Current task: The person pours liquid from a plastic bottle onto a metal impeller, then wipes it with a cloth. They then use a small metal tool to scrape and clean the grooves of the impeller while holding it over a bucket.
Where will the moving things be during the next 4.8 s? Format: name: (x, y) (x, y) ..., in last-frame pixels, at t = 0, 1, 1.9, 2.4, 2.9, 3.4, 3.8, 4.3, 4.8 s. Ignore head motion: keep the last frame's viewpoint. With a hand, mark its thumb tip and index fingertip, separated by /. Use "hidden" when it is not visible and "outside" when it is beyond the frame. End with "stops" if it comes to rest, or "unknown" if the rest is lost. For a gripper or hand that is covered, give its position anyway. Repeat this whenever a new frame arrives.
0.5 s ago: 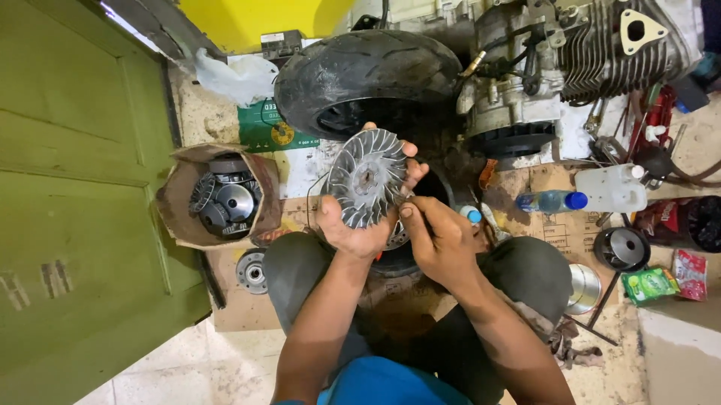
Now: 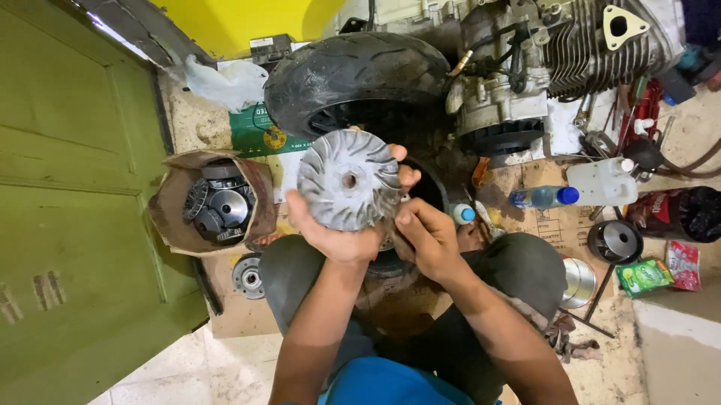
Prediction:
finned metal impeller: (349, 180) (356, 182) (353, 182) (346, 175) (369, 185) (344, 179) (366, 181) (342, 187) (325, 188)
small dirty brown cloth: (399, 223) (390, 221) (386, 207) (397, 219) (404, 206) (403, 209) (404, 212) (383, 217) (382, 225)
left hand: (289, 194)/(361, 128) (342, 240)/(361, 126) (348, 239)/(349, 132) (297, 189)/(352, 121) (353, 203)/(391, 138) (278, 205)/(365, 137) (321, 185)/(364, 158) (287, 203)/(338, 126) (274, 214)/(316, 125)
right hand: (406, 212)/(395, 231) (400, 214)/(387, 230) (400, 210)/(392, 214) (412, 216)/(400, 228) (417, 201)/(411, 219) (419, 211)/(415, 215) (416, 204)/(408, 217) (395, 221)/(390, 233) (392, 230)/(391, 229)

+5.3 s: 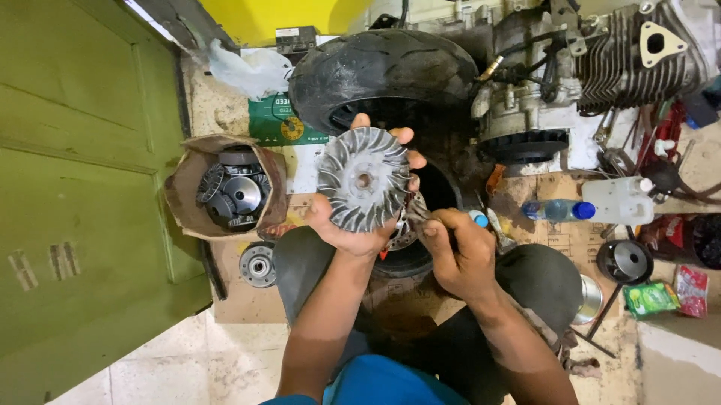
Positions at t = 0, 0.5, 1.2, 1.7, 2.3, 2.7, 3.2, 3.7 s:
finned metal impeller: (364, 180) (402, 199) (387, 190) (373, 181) (397, 183) (388, 178) (422, 184) (422, 184)
small dirty brown cloth: (418, 214) (423, 207) (420, 213) (406, 216) (419, 207) (447, 217) (433, 193) (442, 191)
left hand: (310, 203)/(366, 118) (360, 249)/(414, 142) (345, 197)/(412, 136) (332, 200)/(372, 127) (352, 189)/(417, 132) (345, 181)/(403, 127) (385, 193)/(437, 137) (387, 192)/(440, 136)
right hand: (436, 223)/(430, 225) (441, 207)/(429, 219) (433, 218)/(430, 218) (419, 224)/(417, 231) (430, 215)/(428, 211) (460, 207)/(455, 221) (422, 213)/(426, 213) (455, 202)/(457, 206)

